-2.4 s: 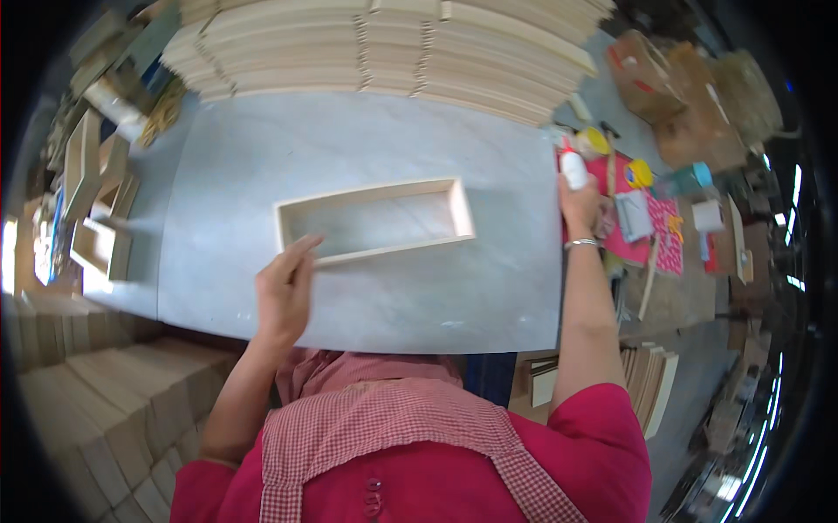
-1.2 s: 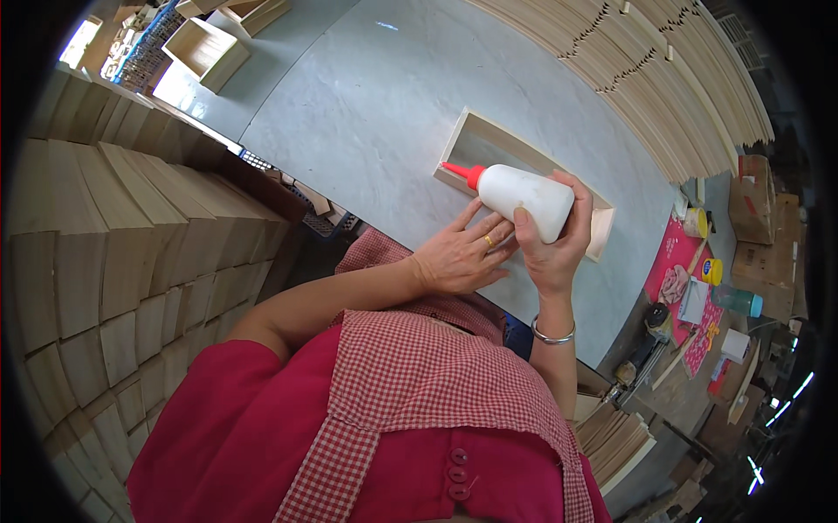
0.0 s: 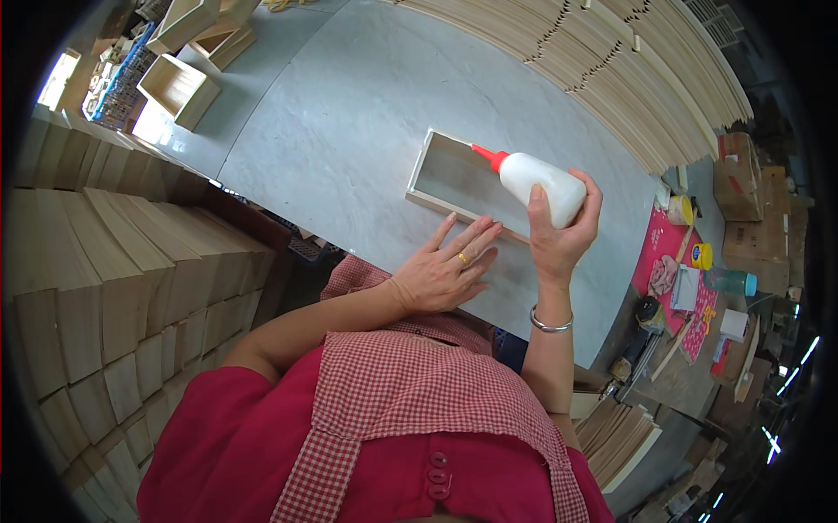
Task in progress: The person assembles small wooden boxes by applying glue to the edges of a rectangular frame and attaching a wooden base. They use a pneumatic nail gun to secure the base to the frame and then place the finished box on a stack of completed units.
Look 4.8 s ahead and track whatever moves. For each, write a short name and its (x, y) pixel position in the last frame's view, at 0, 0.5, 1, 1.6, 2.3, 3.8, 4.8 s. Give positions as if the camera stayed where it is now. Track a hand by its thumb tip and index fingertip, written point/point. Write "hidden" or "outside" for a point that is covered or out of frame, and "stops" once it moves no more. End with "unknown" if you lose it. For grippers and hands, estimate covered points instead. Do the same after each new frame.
white glue bottle with red nozzle: (537, 184) (586, 219) (623, 255) (620, 293) (501, 250) (611, 315) (661, 227)
right hand: (534, 188)/(572, 172) (584, 220)/(617, 211) (622, 256)/(650, 253) (617, 293)/(647, 291) (494, 259)/(539, 233) (612, 315)/(637, 315) (653, 229)/(665, 240)

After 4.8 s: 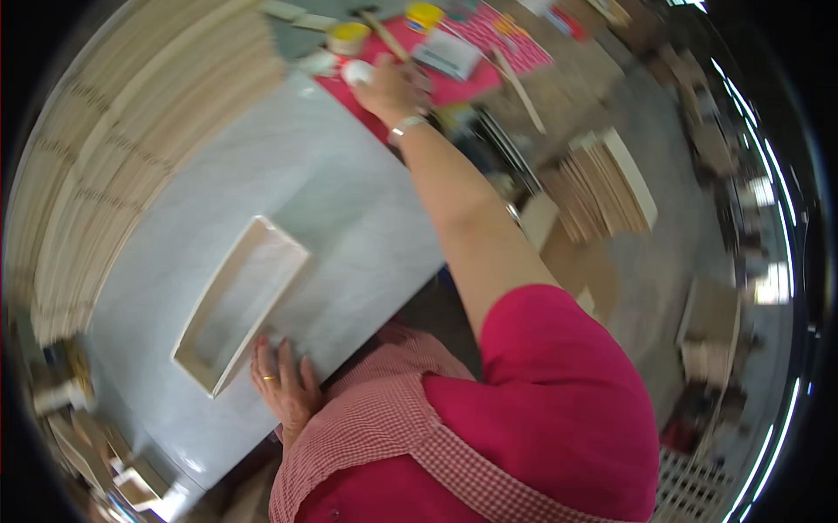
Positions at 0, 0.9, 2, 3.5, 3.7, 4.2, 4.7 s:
rectangular wooden box frame: (241, 306) (256, 305) (260, 351) (276, 341) (274, 341) (274, 325) (270, 325)
flat wooden base panel: (538, 220) (530, 231) (242, 317) (256, 305) (254, 303) (254, 291) (250, 296)
yellow pneumatic nail gun: (482, 141) (482, 141) (482, 141) (482, 141) (482, 141) (482, 141) (466, 133)
left hand: (302, 360)/(283, 341) (255, 343)/(251, 323) (228, 392)/(213, 386) (221, 395)/(216, 398) (222, 396)/(217, 400) (230, 393)/(219, 394) (306, 283)/(268, 266)
right hand: (357, 85)/(378, 70) (501, 249)/(534, 261) (317, 290)/(238, 264) (350, 273)/(351, 263) (345, 271)/(349, 265) (341, 245)/(346, 239) (468, 162)/(487, 131)

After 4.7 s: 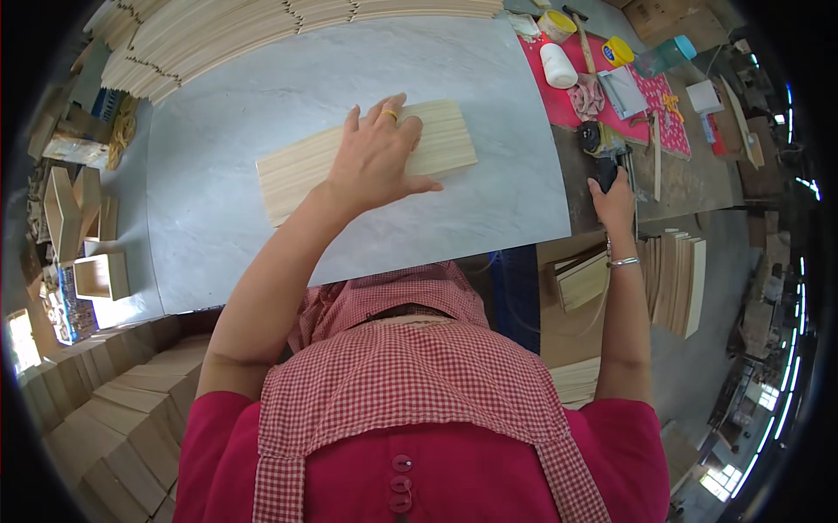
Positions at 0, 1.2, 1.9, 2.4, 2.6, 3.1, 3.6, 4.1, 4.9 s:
rectangular wooden box frame: (367, 194) (346, 202) (379, 190) (389, 185) (390, 187) (378, 179) (357, 173) (350, 176) (270, 184)
flat wooden base panel: (360, 160) (353, 164) (369, 157) (382, 153) (383, 153) (383, 149) (370, 147) (361, 144) (274, 158)
yellow pneumatic nail gun: (604, 157) (551, 176) (543, 172) (521, 168) (522, 177) (490, 184) (408, 207) (397, 196) (484, 187)
left hand: (427, 178)/(406, 141) (440, 168)/(416, 140) (317, 205)/(302, 172) (349, 195)/(333, 163) (349, 196)/(332, 166) (328, 211)/(310, 179) (334, 214)/(314, 178) (334, 215)/(314, 177) (324, 228)/(296, 197)
right hand: (592, 180)/(619, 167) (536, 198)/(549, 196) (534, 197)/(543, 183) (510, 196)/(523, 187) (502, 204)/(520, 207) (468, 213)/(486, 209) (399, 245)/(416, 221) (394, 242)/(413, 203) (477, 225)/(489, 201)

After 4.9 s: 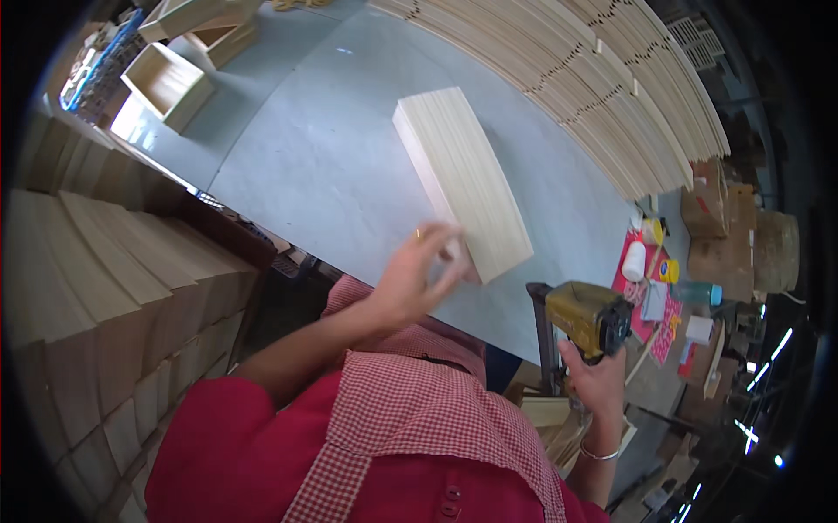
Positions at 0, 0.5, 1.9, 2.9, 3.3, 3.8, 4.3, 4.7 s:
rectangular wooden box frame: (443, 194) (444, 192) (448, 204) (455, 209) (455, 214) (460, 227) (455, 232) (483, 246)
flat wooden base panel: (466, 180) (465, 178) (470, 195) (473, 199) (470, 195) (466, 217) (463, 218) (488, 226)
yellow pneumatic nail gun: (581, 327) (558, 328) (551, 327) (575, 282) (588, 325) (608, 305) (601, 311) (600, 309)
left hand: (456, 266)/(457, 226) (412, 100)/(400, 86) (404, 101)/(397, 94) (412, 106)/(400, 98) (452, 224)/(522, 192) (515, 259)/(521, 211) (515, 259)/(521, 210) (437, 243)/(456, 181)
right hand: (562, 346)/(571, 334) (542, 343)/(550, 329) (528, 342)/(535, 324) (563, 309)/(577, 288) (570, 344)/(582, 327) (591, 316)/(601, 313) (582, 320)/(588, 324) (582, 322)/(593, 311)

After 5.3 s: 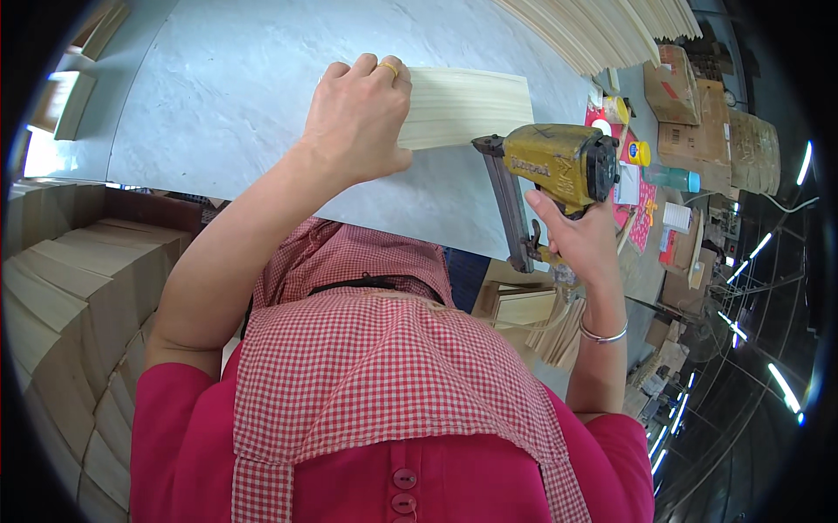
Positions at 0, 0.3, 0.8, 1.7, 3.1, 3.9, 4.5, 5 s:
rectangular wooden box frame: (432, 128) (432, 127) (399, 118) (404, 106) (394, 101) (372, 93) (370, 100) (364, 96)
flat wooden base panel: (435, 109) (435, 106) (421, 102) (420, 95) (395, 114) (369, 98) stops
yellow pneumatic nail gun: (550, 175) (547, 178) (497, 188) (460, 180) (608, 202) (595, 236) stops
left hand: (388, 142)/(394, 75) (389, 145)/(398, 70) (351, 165)/(371, 91) (369, 161)/(331, 67) (270, 117)/(316, 172) (256, 152)/(260, 157) (265, 157)/(269, 157) (251, 158)/(266, 161)
right hand: (530, 196)/(539, 183) (524, 197)/(533, 194) (477, 221)/(489, 197) (442, 215)/(454, 191) (589, 225)/(610, 210) (497, 67)/(486, 66) (469, 31)/(462, 46) (466, 24)/(456, 34)

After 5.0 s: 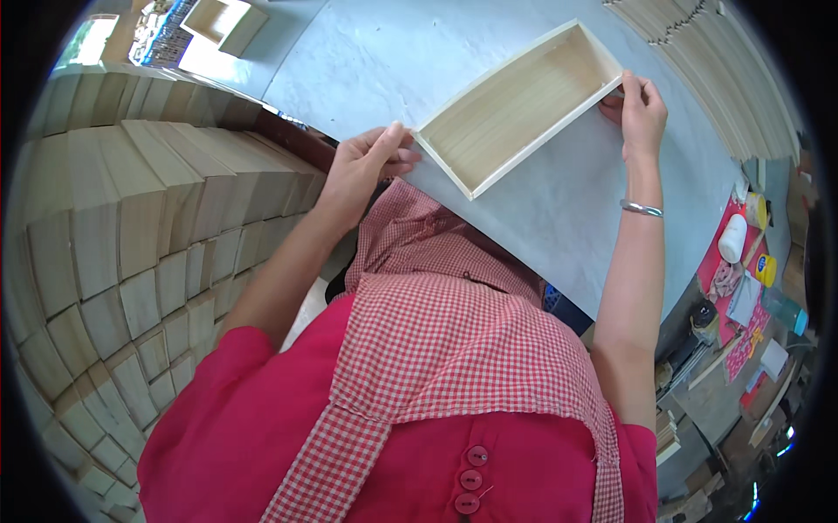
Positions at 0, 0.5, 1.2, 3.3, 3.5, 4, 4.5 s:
rectangular wooden box frame: (517, 110) (523, 107) (550, 128) hidden hidden hidden hidden
flat wooden base panel: (516, 115) (519, 112) (549, 136) hidden hidden hidden hidden
left hand: (398, 129)/(413, 137) (410, 109)/(424, 124) (502, 171)/(495, 140) unknown
right hand: (626, 68)/(617, 76) (608, 74)/(617, 75) (590, 98)/(594, 86) (466, 134)/(466, 114) (644, 128)/(650, 118) unknown

